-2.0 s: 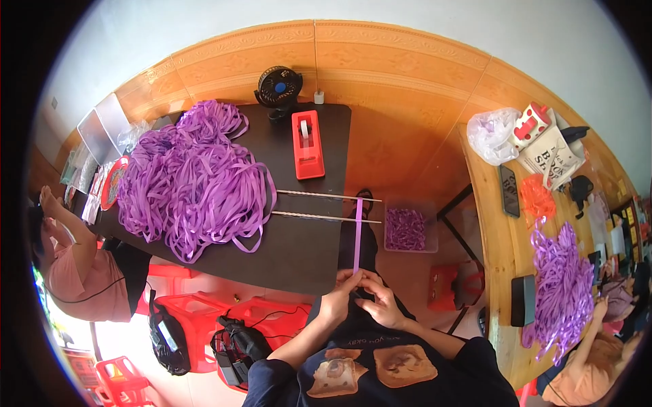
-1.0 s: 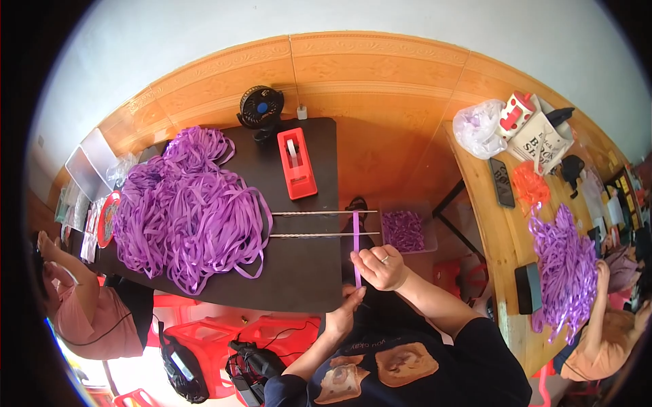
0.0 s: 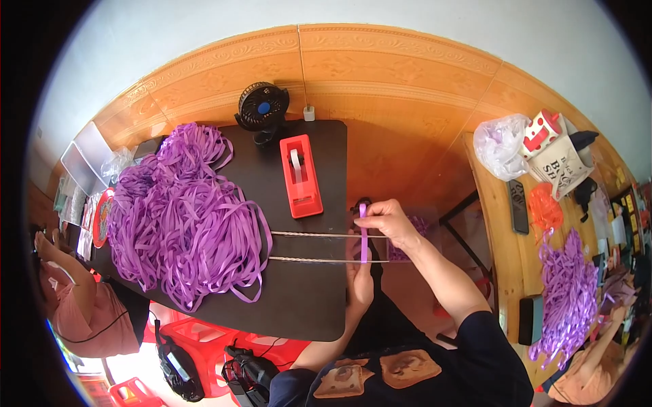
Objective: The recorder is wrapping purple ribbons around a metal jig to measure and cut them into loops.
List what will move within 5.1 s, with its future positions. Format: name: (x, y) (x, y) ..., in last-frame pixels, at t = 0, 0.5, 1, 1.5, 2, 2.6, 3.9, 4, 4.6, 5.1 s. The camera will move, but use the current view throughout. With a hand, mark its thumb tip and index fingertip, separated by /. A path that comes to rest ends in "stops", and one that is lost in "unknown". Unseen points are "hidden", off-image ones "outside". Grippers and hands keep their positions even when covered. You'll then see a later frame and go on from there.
purple ribbon loop: (364, 233) (360, 247) (358, 243) (358, 242) (362, 248) stops
left hand: (367, 251)/(355, 233) (361, 252)/(366, 243) (358, 257)/(364, 245) (358, 259)/(364, 247) (349, 266)/(367, 260) (331, 255)/(369, 254) (337, 258)/(374, 255) (335, 258)/(372, 255) (333, 264)/(372, 257) (335, 265)/(371, 257)
right hand: (359, 223)/(363, 226) (366, 255)/(360, 250) (362, 269)/(356, 262) (363, 266)/(356, 264) (363, 266)/(355, 269) (362, 218)/(355, 213) (336, 208)/(339, 211) (340, 210)/(343, 213) (370, 248)/(374, 249) (365, 250)/(374, 250)

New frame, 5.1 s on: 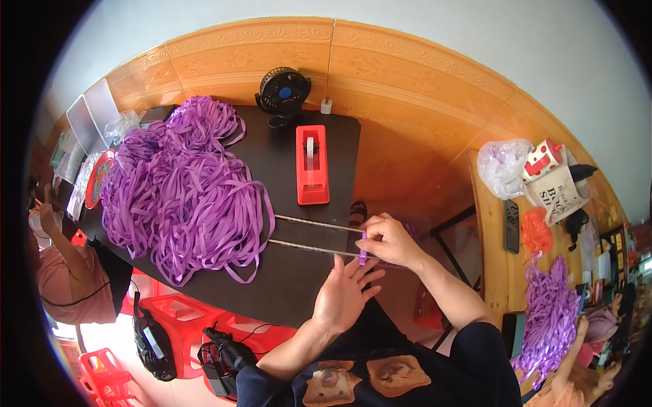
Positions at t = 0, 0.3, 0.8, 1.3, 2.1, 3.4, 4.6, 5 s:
left hand: (334, 257)/(368, 255) (336, 256)/(371, 253) (335, 255)/(371, 254) (332, 257)/(370, 257) (334, 257)/(372, 257) (331, 256)/(372, 256) (328, 256)/(370, 259) (358, 264)/(380, 261)
right hand: (363, 247)/(372, 248) (362, 241)/(373, 243) (374, 247)/(374, 248) (365, 249)/(357, 248) (366, 244)/(360, 230) (367, 244)/(360, 221) (365, 249)/(352, 222) (372, 233)/(359, 215)

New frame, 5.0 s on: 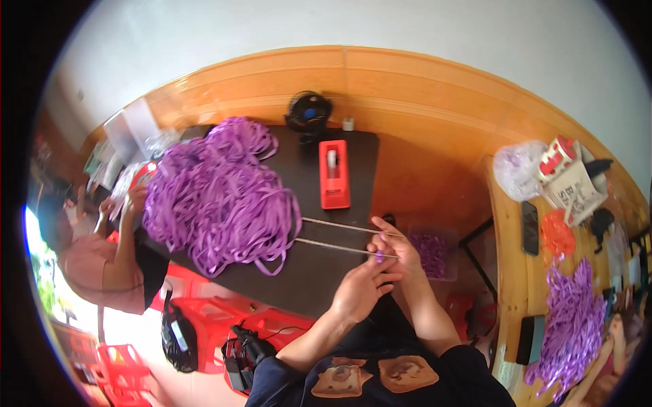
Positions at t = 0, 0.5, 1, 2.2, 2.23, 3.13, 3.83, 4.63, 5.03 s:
purple ribbon loop: (380, 252) (435, 245) hidden hidden hidden hidden hidden hidden hidden
purple ribbon loop: hidden hidden (294, 235) (391, 316) (392, 316) (398, 308) (398, 306) (410, 301) (400, 301)
left hand: (371, 260)/(393, 259) (328, 273)/(326, 261) (328, 273)/(330, 266) (387, 297)/(404, 310) (387, 298)/(405, 310) (396, 315)/(402, 321) (396, 315)/(399, 310) (406, 310)/(413, 312) (399, 315)/(410, 313)
right hand: (388, 236)/(376, 220) (440, 236)/(439, 220) (381, 279)/(381, 265) (405, 314)/(402, 305) (407, 311)/(404, 304) (408, 318)/(408, 313) (408, 316)/(409, 309) (417, 299)/(415, 292) (406, 290)/(405, 290)

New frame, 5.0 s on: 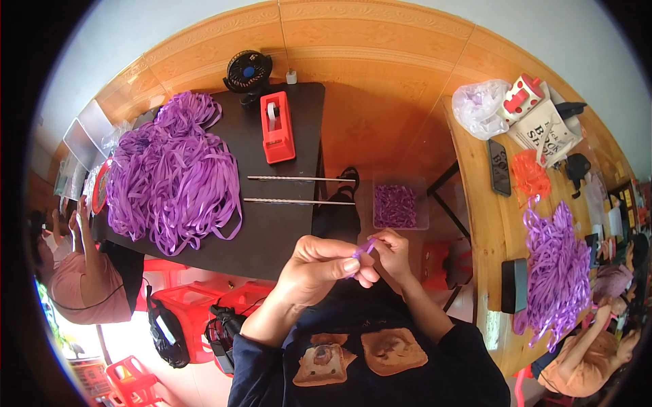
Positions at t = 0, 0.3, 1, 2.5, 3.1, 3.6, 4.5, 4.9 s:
purple ribbon loop: (363, 251) (345, 236) (349, 247) (362, 265) (368, 207) (342, 185) (342, 218) (336, 240)
left hand: (354, 264)/(368, 261) (339, 243)/(352, 220) (342, 227)/(348, 207) (360, 265)/(359, 259) (364, 221)/(367, 221) (342, 204)/(341, 200) (347, 252)/(347, 249) (338, 275)/(339, 276)
right hand: (373, 240)/(371, 240) (360, 258)/(360, 259) (359, 286)/(362, 284) (377, 254)/(374, 249) (375, 190)/(374, 188) (345, 171)/(343, 168) (334, 233)/(336, 231) (336, 278)/(336, 278)

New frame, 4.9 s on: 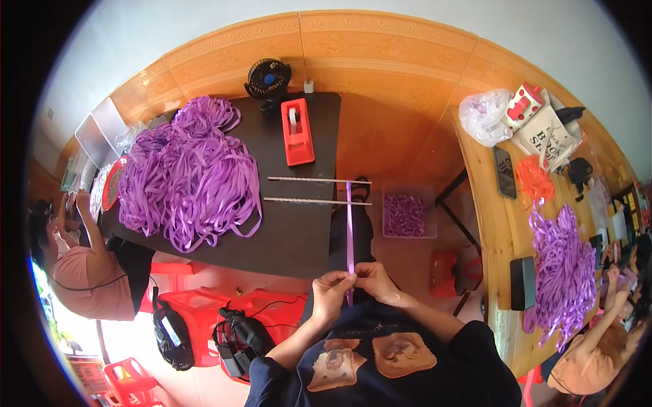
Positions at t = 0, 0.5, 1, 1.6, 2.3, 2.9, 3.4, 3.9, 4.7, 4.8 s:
purple ribbon loop: (350, 242) (349, 247) (350, 250) (349, 244) (348, 239) (351, 241) (347, 236) (353, 162) (353, 205) (354, 206)
left hand: (352, 276)/(353, 277) (351, 280)/(350, 280) (351, 277)/(350, 275) (351, 282)/(350, 282) (349, 284)/(349, 280) (350, 282)/(351, 280) (337, 273)/(349, 275) (364, 229)/(367, 221) (353, 213)/(361, 214) (354, 216)/(363, 216)
right hand: (350, 280)/(350, 280) (349, 310)/(346, 305) (349, 316)/(346, 315) (359, 231)/(350, 222) (352, 262)/(348, 252) (352, 269)/(349, 259) (350, 245)/(348, 235) (349, 146)/(350, 154) (361, 224)/(357, 233) (363, 229)/(360, 238)

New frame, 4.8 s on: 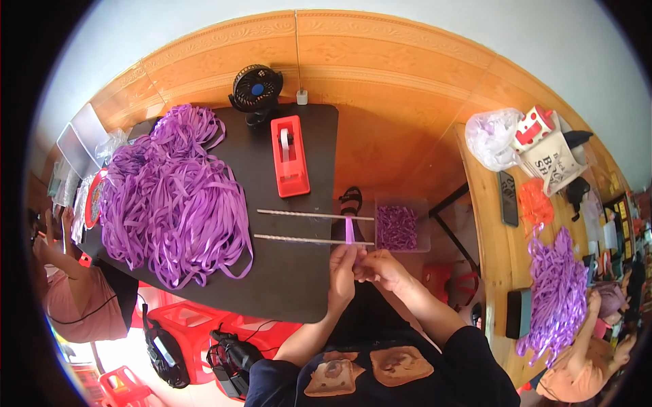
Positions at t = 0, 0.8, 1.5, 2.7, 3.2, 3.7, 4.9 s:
purple ribbon loop: (350, 235) (350, 252) (348, 249) (351, 215) (346, 233) stops
left hand: (352, 248)/(361, 247) (357, 278)/(362, 276) (350, 288)/(354, 288) (356, 243)/(351, 228) (349, 231)/(350, 220) (345, 236)/(349, 228) (323, 230)/(352, 237)
right hand: (360, 258)/(356, 267) (356, 311)/(354, 300) (364, 277)/(356, 271) (346, 201)/(350, 204) (356, 233)/(350, 225) (347, 248)/(341, 245) (384, 243)/(380, 242)

